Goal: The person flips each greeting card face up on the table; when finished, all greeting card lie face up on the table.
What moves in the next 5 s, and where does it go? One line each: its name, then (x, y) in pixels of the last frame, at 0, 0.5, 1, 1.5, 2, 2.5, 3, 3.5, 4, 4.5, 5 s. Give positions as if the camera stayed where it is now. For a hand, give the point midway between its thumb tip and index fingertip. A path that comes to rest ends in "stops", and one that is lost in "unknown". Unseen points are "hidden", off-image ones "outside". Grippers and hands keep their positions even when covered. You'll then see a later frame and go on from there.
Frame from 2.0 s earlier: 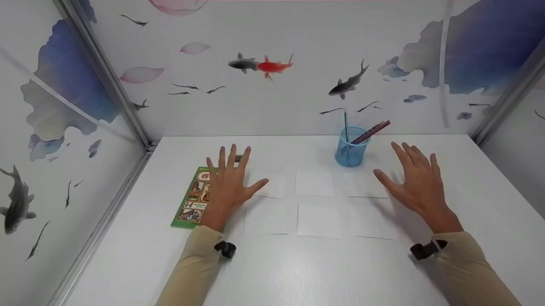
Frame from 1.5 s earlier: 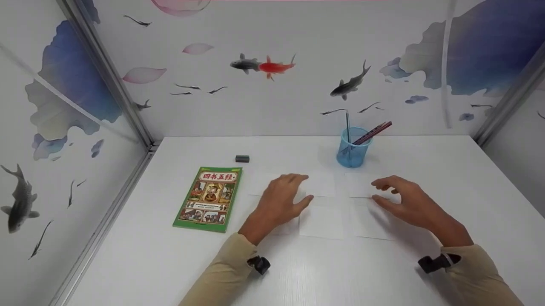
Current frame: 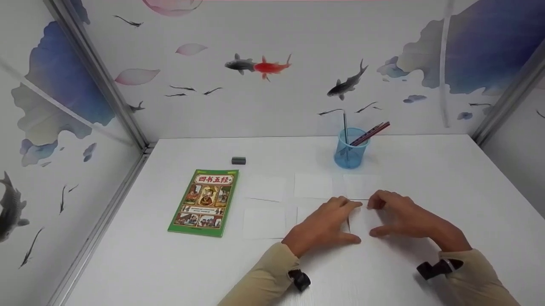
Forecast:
left hand: (363, 222) (366, 222) (370, 216) (359, 208) (361, 209) (363, 222) (359, 220) (318, 219) (312, 221) (319, 216) (320, 204)
right hand: (371, 219) (373, 200) (361, 201) (370, 201) (361, 203) (375, 214) (375, 211) (337, 214) (327, 220) (328, 198) (322, 200)

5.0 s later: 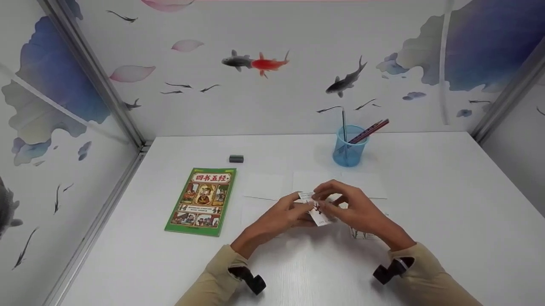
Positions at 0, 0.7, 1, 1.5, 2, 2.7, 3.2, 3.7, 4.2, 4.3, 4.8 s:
left hand: (319, 203) (308, 197) (315, 202) (310, 213) (309, 215) (295, 213) (270, 221) stops
right hand: (320, 198) (324, 193) (314, 207) (323, 214) (323, 218) (313, 211) (286, 217) (280, 220) (278, 223) (278, 222) (278, 226)

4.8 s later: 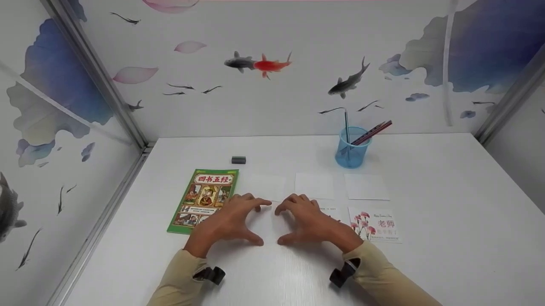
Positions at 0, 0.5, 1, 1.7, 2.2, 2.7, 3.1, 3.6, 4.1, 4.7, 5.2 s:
greeting card with plum blossoms: (267, 224) (271, 216) (270, 201) (266, 216) stops
left hand: (272, 223) (274, 217) (272, 197) (270, 198) (270, 212) (271, 217) (275, 209) (278, 201) (315, 197) (357, 196) (362, 200)
right hand: (281, 228) (283, 208) (280, 193) (284, 191) (276, 226) (277, 223) (279, 220) (283, 214) (349, 193) (371, 186) (375, 181)

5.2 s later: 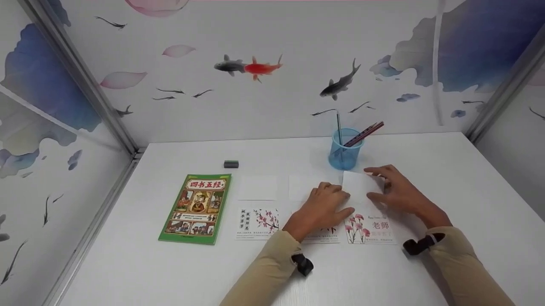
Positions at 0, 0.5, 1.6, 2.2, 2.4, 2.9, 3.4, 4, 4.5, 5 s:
greeting card with red calligraphy 老师您辛苦了: (362, 185) (359, 176) (349, 184) (358, 187) stops
greeting card with red calligraphy 师恩难忘: (306, 187) (306, 187) (306, 187) (306, 187) (306, 187) (306, 187) (306, 187) (306, 187) (311, 181) (303, 176)
left hand: (355, 202) (362, 184) (338, 174) (351, 190) (354, 199) (353, 203) (308, 188) (299, 190) (303, 188) (304, 176)
right hand: (368, 183) (364, 168) (363, 167) (372, 188) (372, 189) (371, 189) (349, 182) (323, 186) (326, 174) (308, 180)

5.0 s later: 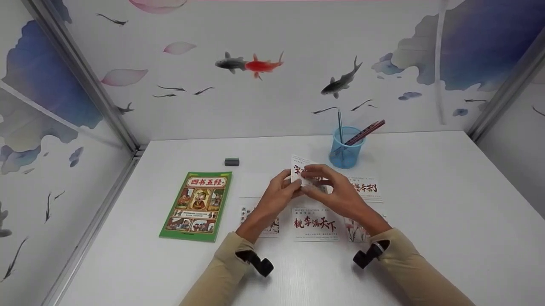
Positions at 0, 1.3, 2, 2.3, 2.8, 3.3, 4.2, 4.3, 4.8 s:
greeting card with red calligraphy 师恩难忘: (303, 174) (309, 177) (310, 186) stops
left hand: (304, 175) (295, 172) (305, 197) (305, 198) (282, 187) (255, 188) (254, 181) (252, 180) (249, 177)
right hand: (308, 178) (325, 181) (325, 191) (325, 192) (309, 186) (280, 190) stops

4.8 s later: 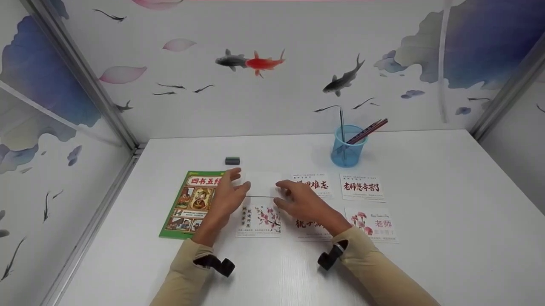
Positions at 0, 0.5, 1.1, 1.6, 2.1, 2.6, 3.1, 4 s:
greeting card with sunflowers: (261, 184) (263, 180) (260, 171) (266, 183) (271, 172) (270, 175) (262, 168) (260, 181)
left hand: (250, 176) (252, 176) (271, 179) (273, 189) (267, 179) (259, 172) (251, 170) (254, 187)
right hand: (279, 193) (280, 189) (271, 181) (279, 175) (286, 170) (290, 174) (286, 177) (282, 194)

